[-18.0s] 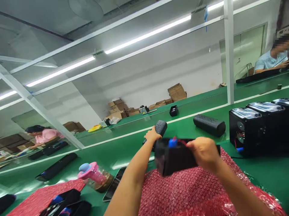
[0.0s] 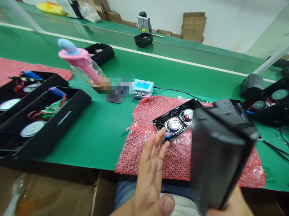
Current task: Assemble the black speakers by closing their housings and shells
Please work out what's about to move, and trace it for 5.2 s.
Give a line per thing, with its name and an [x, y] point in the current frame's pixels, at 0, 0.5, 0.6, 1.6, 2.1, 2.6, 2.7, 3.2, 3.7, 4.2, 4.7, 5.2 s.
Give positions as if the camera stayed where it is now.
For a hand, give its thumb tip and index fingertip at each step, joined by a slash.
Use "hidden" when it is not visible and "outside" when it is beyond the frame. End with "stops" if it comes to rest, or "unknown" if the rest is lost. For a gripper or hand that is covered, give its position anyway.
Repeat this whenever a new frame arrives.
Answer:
black speaker housing with two drivers and blue battery: [178, 122] [178, 122] [178, 122] [162, 132] [163, 135] [162, 135] [163, 136] [163, 135] [163, 137] [165, 134] stops
black textured speaker shell: [219, 159] [251, 112] [252, 111] [216, 112] [213, 115] [215, 116] [214, 117] [216, 116] [202, 124] stops
left hand: [170, 205]/[153, 140] [171, 143]/[153, 120] [172, 142]/[153, 119] [154, 144]/[156, 142] [155, 148]/[156, 145] [155, 148]/[157, 145] [156, 148]/[157, 145] [156, 148]/[157, 145] [156, 151]/[156, 147] [166, 150]/[165, 143] [174, 150]/[168, 149] [172, 148]/[166, 148]
right hand: [208, 206]/[211, 149] [245, 119]/[262, 104] [245, 117]/[261, 101] [241, 117]/[208, 111] [240, 123]/[203, 118] [235, 120]/[206, 122] [234, 122]/[204, 122] [224, 124]/[212, 117] [203, 128]/[208, 114] [171, 149]/[178, 150] [176, 146]/[178, 150] [177, 146]/[175, 152]

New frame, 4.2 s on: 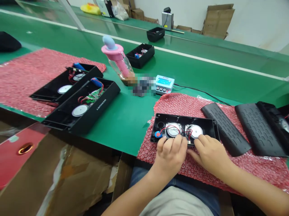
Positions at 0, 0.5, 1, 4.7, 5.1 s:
black speaker housing with two drivers and blue battery: [185, 131] [186, 131] [185, 132] [187, 141] [186, 141]
black textured speaker shell: [225, 128] [225, 128] [225, 128] [193, 127] [188, 129]
left hand: [185, 146]/[185, 140] [193, 148]/[187, 146] [192, 146]/[185, 144] [149, 119]/[141, 106] [159, 119]/[155, 109]
right hand: [190, 146]/[196, 149] [195, 144]/[195, 149] [196, 145]/[193, 150] [216, 125]/[219, 108] unknown

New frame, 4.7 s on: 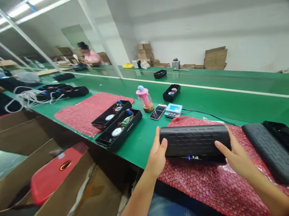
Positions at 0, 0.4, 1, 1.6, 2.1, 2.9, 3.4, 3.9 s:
black speaker housing with two drivers and blue battery: [195, 156] [196, 157] [194, 156] [191, 155] [192, 155] [192, 140] [190, 133] [189, 134]
black textured speaker shell: [195, 140] [195, 145] [195, 144] [194, 142] [195, 142] [194, 128] [190, 123] [189, 123]
left hand: [165, 135]/[159, 126] [172, 137]/[168, 129] [172, 139]/[170, 131] [172, 136]/[170, 130] [173, 139]/[170, 129] [187, 148]/[191, 130] [187, 142]/[187, 128] [187, 142]/[186, 128]

